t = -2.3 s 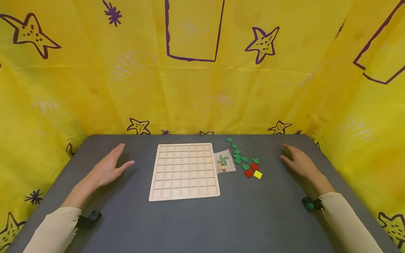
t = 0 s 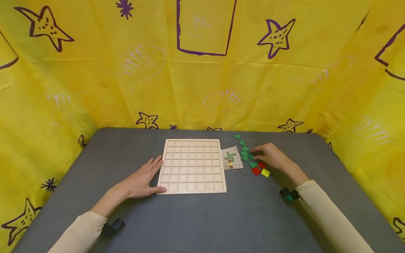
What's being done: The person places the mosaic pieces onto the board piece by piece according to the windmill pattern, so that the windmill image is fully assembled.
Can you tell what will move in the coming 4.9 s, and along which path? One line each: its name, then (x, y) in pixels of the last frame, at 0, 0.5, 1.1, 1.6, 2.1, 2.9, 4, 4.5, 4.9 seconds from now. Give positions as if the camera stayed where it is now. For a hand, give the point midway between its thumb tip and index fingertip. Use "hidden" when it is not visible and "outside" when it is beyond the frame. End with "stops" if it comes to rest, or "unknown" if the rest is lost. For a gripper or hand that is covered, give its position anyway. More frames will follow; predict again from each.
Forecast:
green quarter-circle mosaic piece: (252, 156) (252, 156) (253, 156) (254, 153) (246, 149) (232, 151) (207, 150) (197, 146) (193, 149)
right hand: (251, 157) (249, 158) (253, 157) (252, 152) (245, 149) (230, 150) (203, 148) (194, 144) (190, 147)

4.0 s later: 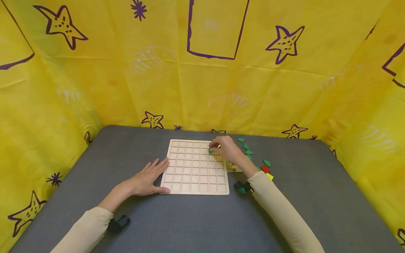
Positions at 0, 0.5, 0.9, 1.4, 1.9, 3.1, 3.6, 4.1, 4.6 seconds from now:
green quarter-circle mosaic piece: (211, 151) (201, 147) (197, 150) stops
right hand: (207, 150) (199, 145) (194, 148) (194, 149) (194, 148) (229, 145) (240, 148) (248, 151) (247, 153)

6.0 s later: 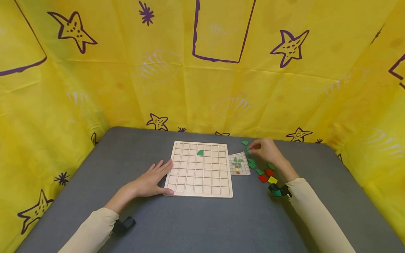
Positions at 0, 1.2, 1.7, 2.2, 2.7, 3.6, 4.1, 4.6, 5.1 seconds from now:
green quarter-circle mosaic piece: (247, 152) (220, 151) (205, 155) (199, 158) stops
right hand: (248, 152) (218, 151) (203, 154) (197, 158) (199, 157) (199, 158) (204, 155) (223, 151) (236, 155)

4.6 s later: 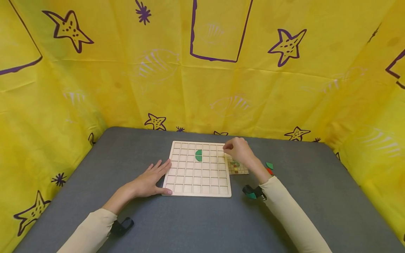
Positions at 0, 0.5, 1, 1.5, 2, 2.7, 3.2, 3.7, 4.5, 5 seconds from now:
green quarter-circle mosaic piece: (250, 160) (250, 160) (250, 160) (250, 161) (251, 160) (254, 157) (254, 153) (248, 151) (235, 152) (226, 155)
right hand: (222, 151) (234, 154) (250, 157) (249, 161) (251, 161) (253, 157) (252, 154) (247, 151) (231, 151) (223, 153)

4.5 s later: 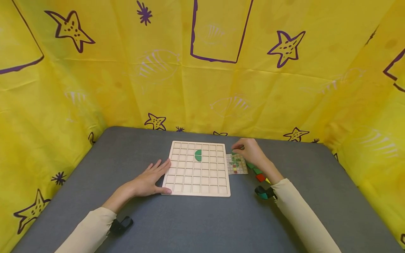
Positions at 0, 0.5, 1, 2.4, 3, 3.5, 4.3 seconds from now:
green quarter-circle mosaic piece: (234, 153) (226, 155) (214, 156) (206, 159) stops
right hand: (231, 151) (222, 153) (210, 155) (204, 158) (204, 159) (204, 159) (199, 155)

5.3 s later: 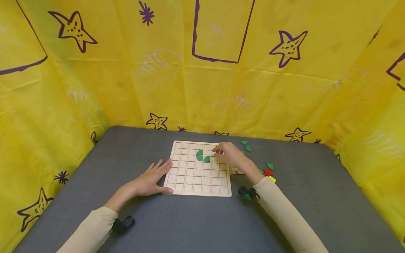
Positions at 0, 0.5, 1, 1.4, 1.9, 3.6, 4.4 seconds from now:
green quarter-circle mosaic piece: (252, 166) (252, 166) (252, 166) (252, 166) (252, 166) (241, 157) (226, 158)
right hand: (211, 155) (225, 153) (237, 156) (247, 160) (250, 166) (237, 158) (221, 156)

